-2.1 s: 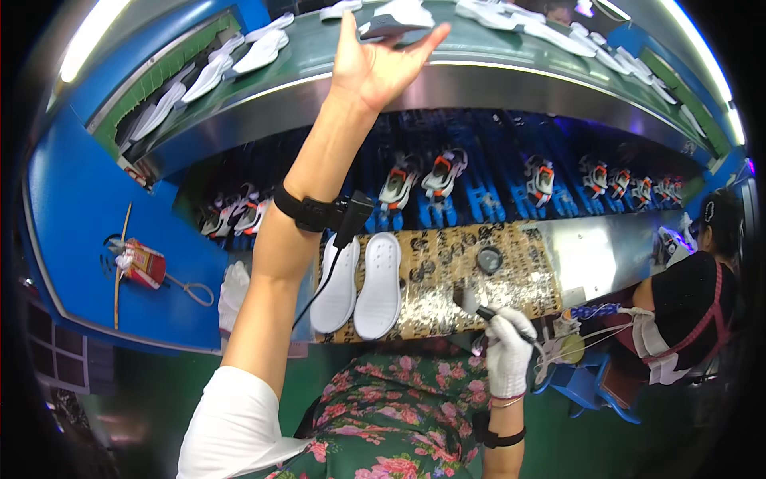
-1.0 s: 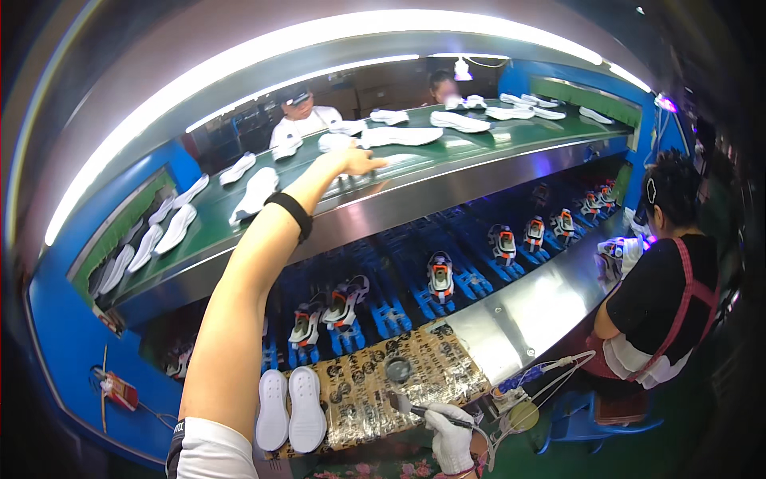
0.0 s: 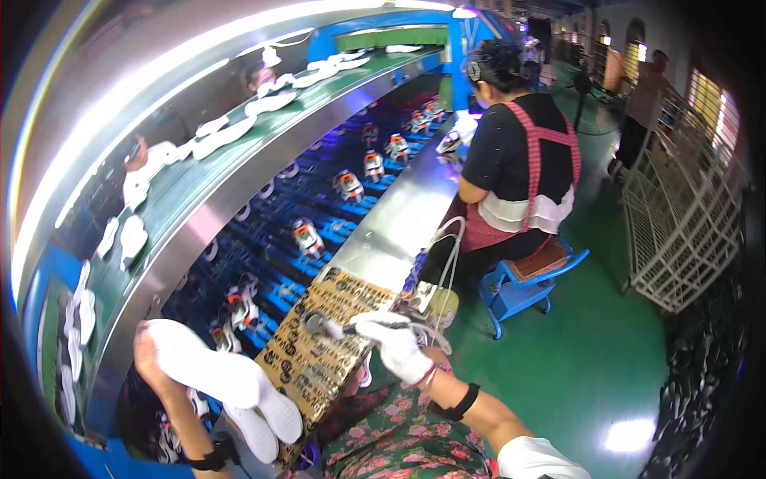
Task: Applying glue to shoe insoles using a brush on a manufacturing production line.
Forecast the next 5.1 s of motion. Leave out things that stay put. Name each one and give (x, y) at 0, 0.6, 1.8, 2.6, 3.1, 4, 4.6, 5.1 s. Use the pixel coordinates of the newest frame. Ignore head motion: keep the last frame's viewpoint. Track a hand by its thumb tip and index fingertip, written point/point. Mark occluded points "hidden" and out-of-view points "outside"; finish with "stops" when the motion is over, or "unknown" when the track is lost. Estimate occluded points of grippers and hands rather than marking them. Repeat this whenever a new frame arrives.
glue brush with feed tube: (352, 328) (313, 377) (281, 393) (293, 393) (305, 406) (313, 413) (322, 412) (331, 371)
white shoe sole: (203, 363) (344, 435) (308, 387) (301, 390) (292, 385) (282, 378) (305, 372) (282, 384)
left hand: (146, 336)/(151, 322) (308, 422)/(360, 418) (276, 395)/(317, 366) (264, 394)/(295, 364) (258, 388)/(302, 364) (244, 377)/(292, 357) (264, 358)/(320, 357) (260, 386)/(271, 369)
right hand: (363, 328)/(358, 320) (327, 379)/(316, 365) (307, 411)/(285, 402) (314, 403)/(303, 395) (328, 420)/(316, 417) (335, 425)/(325, 423) (335, 417)/(329, 412) (343, 368)/(338, 361)

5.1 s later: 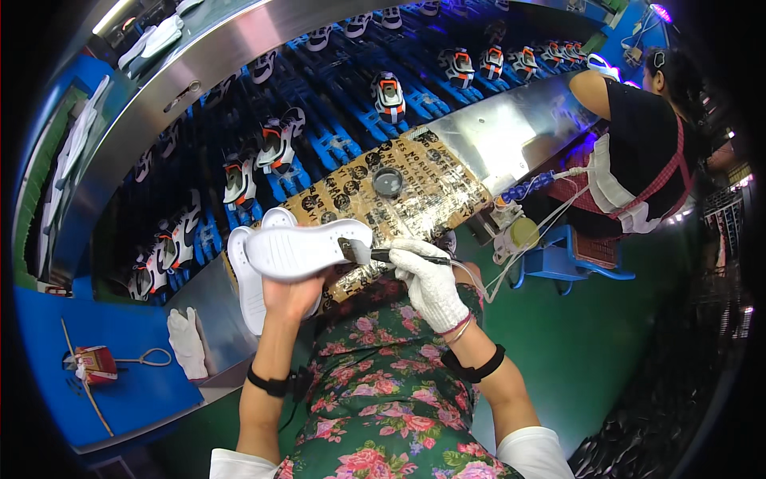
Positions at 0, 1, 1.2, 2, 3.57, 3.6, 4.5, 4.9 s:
glue brush with feed tube: (381, 254) (347, 236) (333, 273) (358, 259) (364, 294) (365, 287) (357, 321) (384, 295)
white shoe sole: (306, 248) (365, 273) (358, 268) (330, 246) (339, 224) (343, 225) (361, 222) (353, 233)
left hand: (275, 242)/(299, 224) (339, 280)/(382, 264) unknown
right hand: (399, 256)/(395, 244) (372, 282)/(354, 262) (370, 306)/(348, 285) (380, 290)/(373, 275) (381, 318)/(378, 308) (384, 306)/(382, 296) (374, 330)/(369, 325) (404, 309)/(400, 291)

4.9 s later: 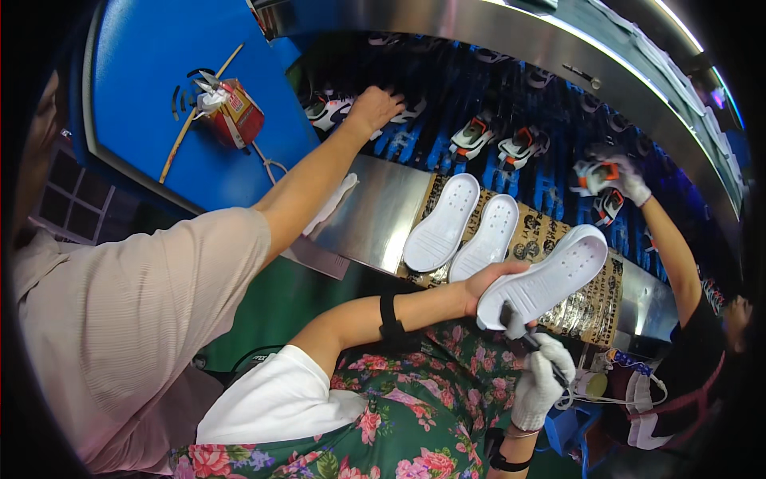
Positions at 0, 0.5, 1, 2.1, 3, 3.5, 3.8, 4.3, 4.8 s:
glue brush with feed tube: (529, 340) (526, 337) (521, 353) (567, 319) (555, 321) (554, 318) (558, 325) (557, 315) (564, 306)
white shoe sole: (545, 279) (544, 288) (546, 283) outside (594, 7) (600, 8) (576, 1) stops
left hand: (525, 263)/(550, 288) (525, 265)/(550, 288) (526, 260)/(554, 284) outside (591, 32)/outside (607, 24)/outside (585, 32)/(588, 23) outside (646, 65)/(651, 39)
right hand: (530, 362)/(543, 349) (520, 351)/(526, 348) (528, 367)/(536, 355) (574, 331)/(581, 326) (563, 331)/(567, 324) (564, 328)/(569, 322) (566, 337)/(570, 331) (566, 326)/(570, 318) (573, 316)/(577, 308)

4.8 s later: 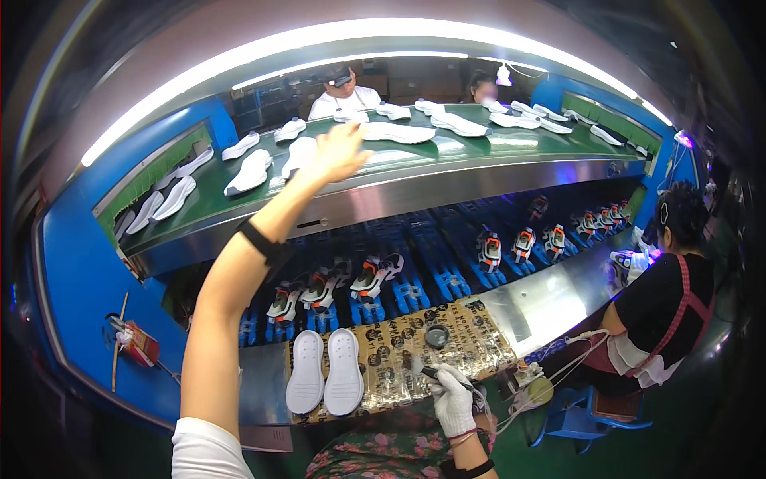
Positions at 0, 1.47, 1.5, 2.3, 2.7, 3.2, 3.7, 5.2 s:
glue brush with feed tube: (430, 372) (464, 358) (463, 359) (405, 390) (411, 373) (402, 375) (391, 378) (383, 419)
white shoe sole: (397, 133) (334, 313) (340, 333) (391, 435) (399, 393) (392, 397) (390, 384) (375, 360)
left hand: (368, 156)/(367, 126) (283, 304)/(281, 291) (287, 310)/(288, 300) (361, 397)/(416, 418) (360, 373)/(417, 372) (354, 379)/(406, 371) (356, 369)/(401, 367) (344, 344)/(396, 355)
right hand: (443, 373)/(443, 365) (477, 361)/(478, 352) (478, 361)/(479, 351) (417, 400)/(419, 386) (421, 389)/(423, 377) (409, 400)/(408, 384) (399, 411)/(394, 394) (392, 441)/(390, 433)

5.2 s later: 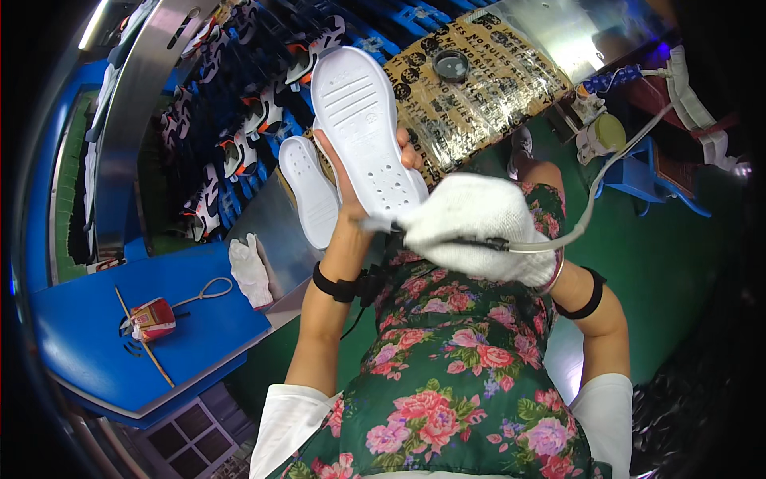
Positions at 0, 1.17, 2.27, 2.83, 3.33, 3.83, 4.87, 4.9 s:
glue brush with feed tube: (401, 226) (455, 140) (419, 82) (407, 154) (433, 120) (422, 188) (446, 163) (442, 166)
white shoe sole: (365, 134) (380, 135) (437, 149) (424, 150) (401, 128) (388, 122) (406, 101) (407, 100)
left hand: (311, 137)/(388, 112) (333, 137)/(376, 115) (395, 155)/(456, 131) (391, 156)/(447, 138) (363, 133)/(429, 103) (355, 130)/(428, 99) (348, 108)/(425, 86) (351, 107)/(426, 85)
right hand: (431, 256)/(420, 247) (474, 140)/(469, 128) (452, 129)/(436, 107) (452, 173)/(436, 153) (463, 165)/(451, 145) (452, 205)/(445, 192) (468, 197)/(465, 186) (469, 193)/(464, 181)

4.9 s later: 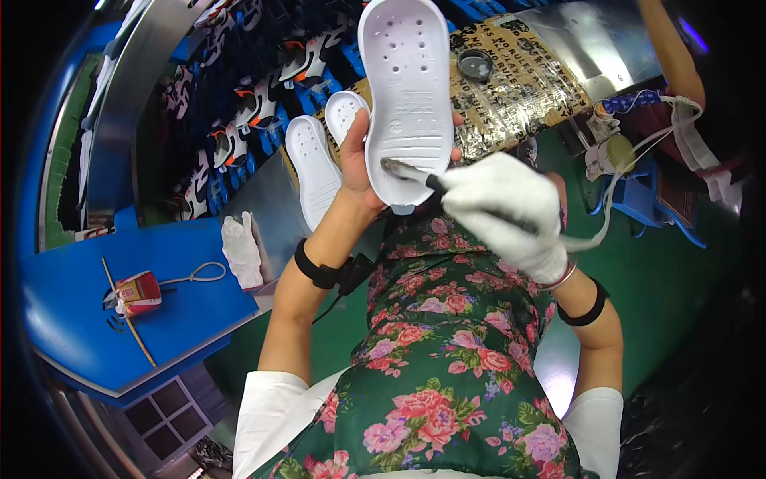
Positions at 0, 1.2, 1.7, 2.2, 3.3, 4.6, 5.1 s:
glue brush with feed tube: (436, 182) (435, 223) (481, 86) (550, 120) (518, 97) (521, 122) (524, 102)
white shoe sole: (408, 102) (420, 89) (445, 128) (311, 43) outside hidden hidden
white shoe sole: hidden hidden hidden hidden hidden (479, 225) (492, 135)
left hand: (345, 107)/(429, 90) (369, 86)/(435, 79) (405, 117)/(469, 122) (202, 106)/(329, 8) unknown
right hand: (462, 213)/(457, 201) (461, 224)/(458, 210) (502, 120)/(491, 104) (569, 133)/(573, 117) (534, 102)/(530, 92) (537, 143)/(537, 116) (546, 126)/(550, 104)

